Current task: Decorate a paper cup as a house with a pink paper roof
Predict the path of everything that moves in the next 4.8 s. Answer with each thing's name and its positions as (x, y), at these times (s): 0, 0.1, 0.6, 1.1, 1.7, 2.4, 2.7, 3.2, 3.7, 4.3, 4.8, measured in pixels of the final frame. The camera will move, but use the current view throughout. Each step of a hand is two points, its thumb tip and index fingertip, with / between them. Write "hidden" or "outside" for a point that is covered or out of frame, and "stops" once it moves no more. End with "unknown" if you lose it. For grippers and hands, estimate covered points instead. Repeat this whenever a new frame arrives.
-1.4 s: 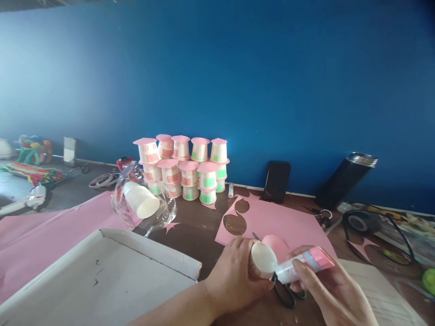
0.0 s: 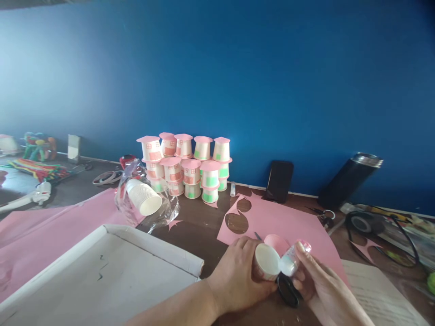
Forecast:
white paper cup: (266, 264) (266, 264) (267, 265) (268, 264) (268, 265) (270, 270) (267, 275) (273, 274) stops
pink and white glue stick: (294, 258) (296, 258) (305, 257) (311, 259) (309, 263) (289, 257) (278, 260) (286, 250) (285, 252) (283, 250) (282, 252)
left hand: (275, 288)/(268, 251) (275, 288)/(268, 251) (273, 287)/(269, 250) (274, 290)/(269, 251) (273, 290)/(268, 251) (276, 293)/(271, 252) (274, 291)/(270, 255) (280, 297)/(273, 256) stops
right hand: (295, 246)/(297, 263) (296, 246)/(298, 262) (302, 243)/(302, 258) (299, 260)/(302, 251) (299, 267)/(293, 241) (288, 268)/(282, 242) (278, 269)/(270, 238) (282, 261)/(275, 235) (284, 263)/(277, 239) (283, 260)/(277, 236) (281, 261)/(276, 237)

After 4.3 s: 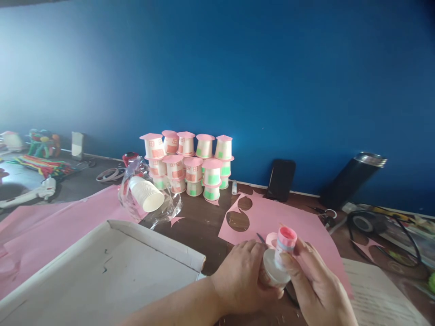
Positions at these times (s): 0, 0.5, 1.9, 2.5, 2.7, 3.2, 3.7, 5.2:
pink and white glue stick: (284, 247) (283, 249) (297, 241) (298, 246) (298, 245) (289, 239) (278, 238) (273, 250)
left hand: (280, 293)/(273, 256) (280, 291)/(275, 254) (283, 301)/(272, 245) (282, 300)/(266, 254) (283, 301)/(270, 258) (282, 306)/(272, 257) (284, 306)/(272, 257) (283, 301)/(278, 260)
right hand: (284, 256)/(279, 233) (282, 258)/(277, 234) (296, 245)/(296, 235) (290, 250)/(292, 239) (291, 248)/(290, 239) (289, 245)/(286, 225) (276, 248)/(273, 222) (274, 259)/(272, 241)

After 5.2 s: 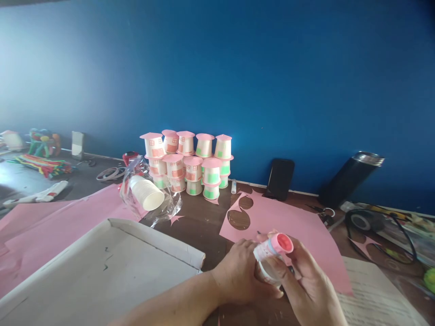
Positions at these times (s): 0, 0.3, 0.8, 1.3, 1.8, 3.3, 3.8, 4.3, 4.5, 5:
pink and white glue stick: (272, 247) (276, 254) (281, 259) (300, 257) (300, 249) (309, 257) (313, 256) (307, 254) (307, 253) (316, 253)
left hand: (281, 297)/(277, 258) (282, 295)/(275, 263) (282, 299)/(270, 265) (278, 294)/(267, 261) stops
right hand: (273, 256)/(270, 238) (277, 262)/(273, 237) (281, 265)/(276, 237) (299, 263)/(293, 239) (296, 252)/(295, 239) (301, 251)/(307, 249) (309, 251)/(311, 246) (302, 248)/(304, 246) (301, 246)/(305, 248) (307, 243)/(315, 248)

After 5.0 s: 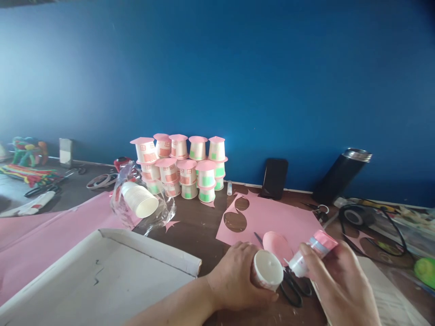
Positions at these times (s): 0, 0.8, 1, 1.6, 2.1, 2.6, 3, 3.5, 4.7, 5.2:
pink and white glue stick: (311, 253) (303, 262) (311, 274) (305, 261) (304, 253) (309, 247) (308, 245) (299, 245) (305, 246) (296, 245)
left hand: (276, 300)/(264, 262) (280, 304)/(267, 260) (279, 302)/(266, 263) (280, 304)/(266, 262) (279, 303)/(265, 262) (279, 302)/(265, 261) (274, 302)/(269, 248) (286, 317)/(264, 252) (267, 290)/(265, 254) (279, 304)/(264, 254)
right hand: (302, 243)/(310, 248) (293, 255)/(300, 254) (303, 261)/(310, 259) (294, 257)/(302, 251) (298, 247)/(304, 245) (299, 242)/(306, 243) (302, 248)/(304, 239) (295, 247)/(296, 238) (303, 247)/(301, 238) (293, 248)/(291, 233)

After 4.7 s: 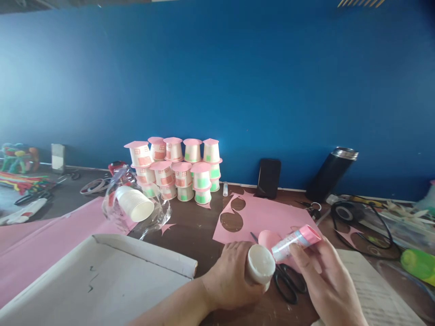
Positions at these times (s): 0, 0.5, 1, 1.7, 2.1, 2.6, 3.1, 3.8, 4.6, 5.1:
pink and white glue stick: (296, 243) (288, 242) (292, 238) (283, 235) (290, 236) (290, 237) (292, 239) (298, 244) (297, 248) (294, 251)
left hand: (262, 287)/(259, 253) (273, 301)/(258, 252) (266, 292)/(257, 252) (262, 293)/(262, 248) (272, 305)/(251, 234) (274, 308)/(249, 232) (260, 284)/(253, 238) (262, 285)/(256, 240) (262, 284)/(259, 250) (262, 284)/(260, 251)
right hand: (293, 243)/(293, 235) (284, 245)/(283, 230) (291, 240)/(290, 233) (285, 237)/(282, 224) (289, 235)/(289, 230) (289, 238)/(292, 233) (288, 243)/(290, 233) (293, 244)/(298, 236) (288, 249)/(295, 240) (286, 249)/(292, 242)

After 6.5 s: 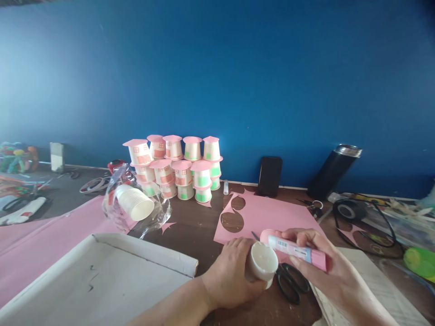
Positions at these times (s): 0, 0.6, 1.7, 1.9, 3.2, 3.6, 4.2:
pink and white glue stick: (298, 252) (293, 263) (300, 247) (297, 246) hidden (364, 239) (351, 230)
left hand: (264, 284)/(260, 248) (267, 284)/(261, 251) (268, 284)/(263, 249) (266, 285)/(262, 249) (263, 285)/(265, 252) (267, 282)/(267, 253) (266, 283)/(267, 255)
right hand: (290, 249)/(300, 252) (292, 265)/(294, 265) (292, 246)/(293, 230) (290, 245)/(290, 229) unknown

